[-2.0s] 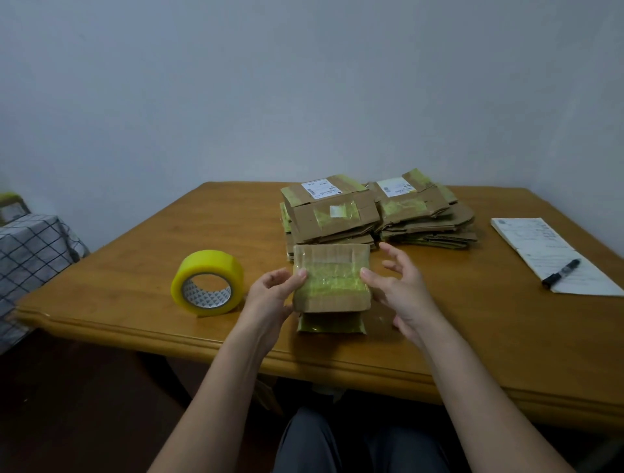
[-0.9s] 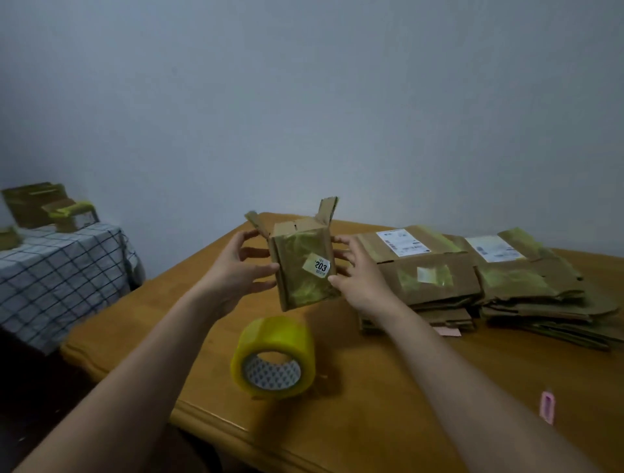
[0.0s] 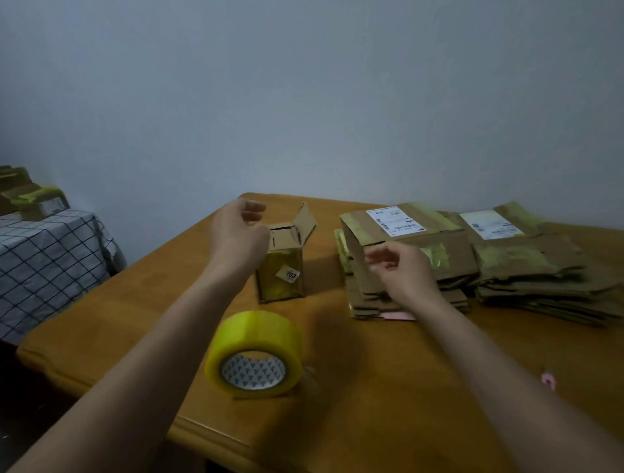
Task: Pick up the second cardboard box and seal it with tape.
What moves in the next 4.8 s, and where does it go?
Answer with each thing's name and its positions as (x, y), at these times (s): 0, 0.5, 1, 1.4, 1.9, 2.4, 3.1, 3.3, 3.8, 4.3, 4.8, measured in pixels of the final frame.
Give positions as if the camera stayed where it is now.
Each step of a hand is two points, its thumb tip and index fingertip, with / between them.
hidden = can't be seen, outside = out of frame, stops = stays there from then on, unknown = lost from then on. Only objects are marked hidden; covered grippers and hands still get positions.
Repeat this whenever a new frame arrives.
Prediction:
larger cardboard box with white shipping label: (409, 239) (412, 246) (426, 253) (442, 282) (472, 382) (503, 419) (459, 388) (457, 385) (471, 410) (458, 395) (446, 405)
left hand: (254, 226)/(264, 205) (379, 252)/(361, 254) (377, 267)/(374, 264) (362, 333)/(348, 315) (389, 317)/(394, 286) (433, 369)/(420, 321) (405, 351)/(364, 295) (399, 346)/(359, 273) (419, 359)/(408, 322) (394, 334)/(396, 312) (390, 362)/(391, 332)
right hand: (376, 266)/(364, 255) (468, 294)/(461, 283) (483, 280)/(515, 263) (524, 297)/(519, 270) (584, 347)/(608, 305) outside (548, 362)/(549, 314) (531, 359)/(538, 282) (587, 385)/(542, 343) (558, 354)/(523, 324) (551, 405)/(509, 352)

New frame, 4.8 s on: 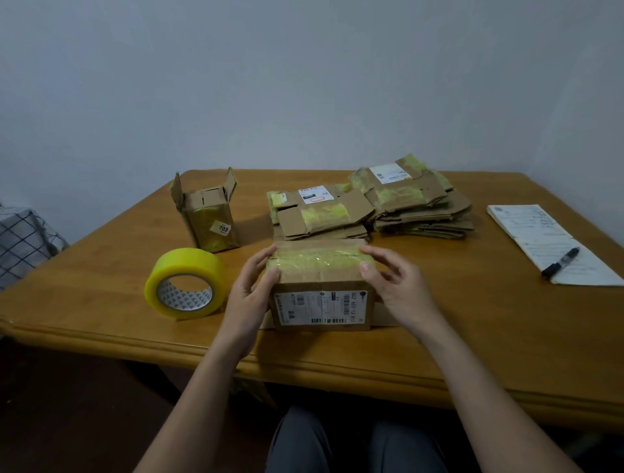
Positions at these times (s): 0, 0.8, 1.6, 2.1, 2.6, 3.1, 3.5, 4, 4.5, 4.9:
larger cardboard box with white shipping label: (320, 288) (322, 287) (317, 291) (315, 272) (324, 294) (323, 292) (319, 286) (287, 275) stops
yellow tape roll: (186, 283) (186, 283) (186, 283) (186, 283) (186, 283) (186, 283) (186, 283) (186, 283) (186, 283) (170, 288)
left hand: (277, 263)/(278, 244) (272, 268)/(281, 258) (260, 236)/(270, 225) (272, 256)/(272, 230) (280, 269)/(282, 253) (274, 270)/(275, 257) (264, 260)/(263, 238) (149, 256)/(148, 243) (166, 299)/(156, 269) (146, 303)/(143, 279)
right hand: (361, 263)/(357, 245) (368, 255)/(358, 254) (364, 228)/(361, 229) (357, 250)/(360, 228) (359, 255)/(362, 245) (372, 253)/(365, 247) (380, 241)/(378, 229) (291, 241)/(283, 225) (221, 318)/(221, 292) (243, 308)/(244, 289)

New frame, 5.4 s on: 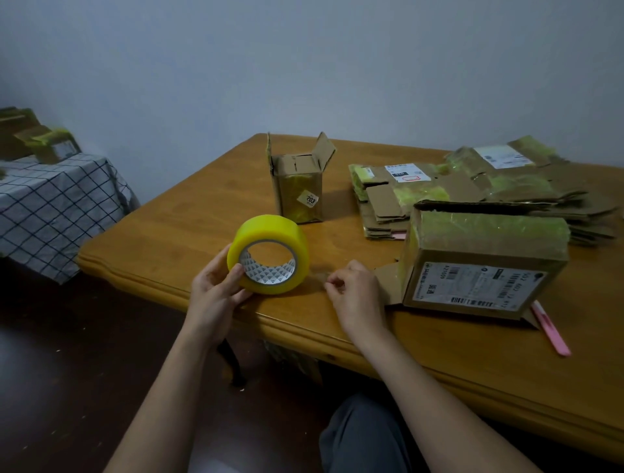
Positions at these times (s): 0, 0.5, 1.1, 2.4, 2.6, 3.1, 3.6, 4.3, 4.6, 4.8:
yellow tape roll: (269, 255) (256, 239) (320, 156) (477, 180) (468, 191) (461, 200) (464, 198) (465, 199) (469, 200) (472, 199)
left hand: (243, 265)/(239, 243) (229, 253)/(233, 234) (279, 173)/(284, 149) (455, 184)/(436, 151) (446, 197)/(427, 165) (445, 206)/(428, 171) (443, 205)/(429, 175) (449, 199)/(443, 171) (452, 198)/(443, 172) (455, 197)/(447, 170)
right hand: (324, 281)/(325, 282) (328, 268)/(325, 265) (443, 201)/(458, 175) (591, 215)/(592, 196) (592, 220)/(588, 216) (580, 212)/(555, 237) (589, 215)/(581, 229) (572, 243)/(566, 250) (576, 235)/(576, 247) (576, 237)/(577, 251)

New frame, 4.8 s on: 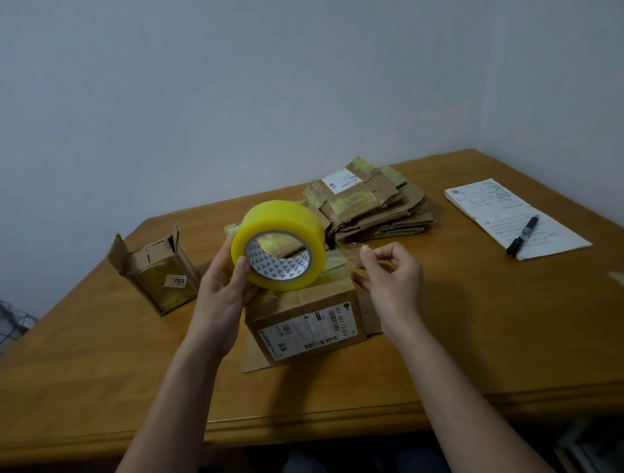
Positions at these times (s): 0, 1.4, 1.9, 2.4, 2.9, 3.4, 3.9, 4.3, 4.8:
larger cardboard box with white shipping label: (304, 312) (303, 317) (295, 314) (288, 311) (286, 312) (290, 305) (286, 301) (287, 298) (292, 298)
yellow tape roll: (279, 246) (281, 248) (237, 266) (213, 280) (191, 310) (190, 313) (197, 354) (209, 358) (201, 380)
left hand: (245, 257)/(247, 231) (259, 264)/(241, 224) (211, 277)/(192, 233) (188, 287)/(169, 243) (166, 313)/(146, 272) (163, 317)/(143, 277) (178, 358)/(165, 323) (197, 315)/(187, 320) (195, 321)/(203, 342)
right hand: (364, 249)/(367, 260) (319, 310)/(326, 261) (295, 318)/(299, 261) (269, 324)/(281, 262) (243, 332)/(271, 261) (236, 331)/(264, 273) (242, 323)/(257, 276) (241, 329)/(242, 286) (252, 321)/(243, 285)

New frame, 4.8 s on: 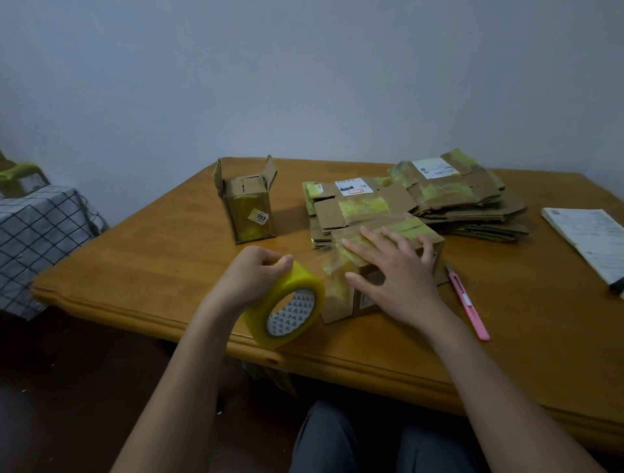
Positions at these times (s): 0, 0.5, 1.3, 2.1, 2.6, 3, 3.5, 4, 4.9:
yellow tape roll: (286, 305) (296, 306) (301, 306) (301, 307) (296, 309) (296, 309) (294, 308) (291, 309) (290, 314)
pink utility knife: (467, 303) (467, 303) (467, 303) (441, 263) (386, 286) (399, 266) (380, 284) (490, 284) (458, 324)
left hand: (292, 252)/(294, 274) (323, 255)/(327, 261) (327, 253)/(325, 262) (326, 253)/(325, 265) (315, 252)/(316, 259) (312, 253)/(316, 260) (309, 251)/(312, 255) (307, 251)/(309, 257) (302, 259)/(307, 264)
right hand: (345, 269)/(342, 234) (357, 265)/(346, 239) (475, 277)/(454, 261) (407, 243)/(409, 228) (351, 278)/(355, 274) (361, 257)/(363, 259) (344, 282)/(350, 282) (447, 254)/(445, 251) (308, 264)/(315, 267)

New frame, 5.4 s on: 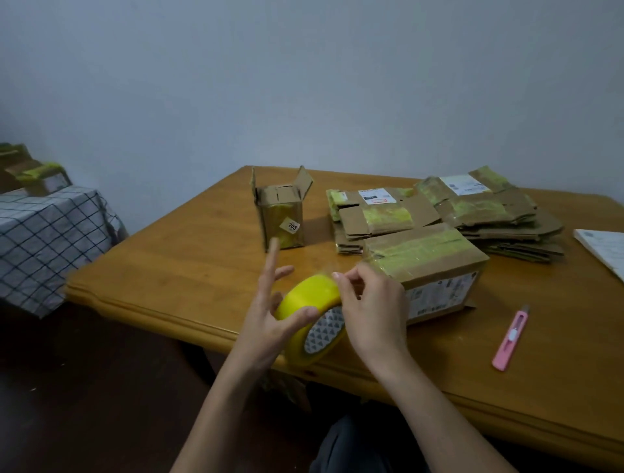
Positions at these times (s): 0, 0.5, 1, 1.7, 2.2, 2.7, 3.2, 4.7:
larger cardboard box with white shipping label: (424, 271) (424, 271) (424, 271) (437, 259) (450, 293) (452, 289) (449, 290) (431, 275)
yellow tape roll: (314, 320) (307, 289) (266, 284) stops
left hand: (323, 307)/(289, 244) (296, 317)/(283, 276) (263, 281)/(278, 246) (338, 261)/(366, 226) (402, 298)/(446, 277) (454, 295)/(446, 285) (439, 301)/(444, 279) (402, 268)/(383, 257)
right hand: (336, 270)/(342, 284) (349, 265)/(349, 285) (323, 288)/(330, 305) (416, 252)/(428, 234) (478, 273)/(455, 269) (450, 310)/(453, 271) (449, 314)/(449, 272) (459, 269)/(453, 261)

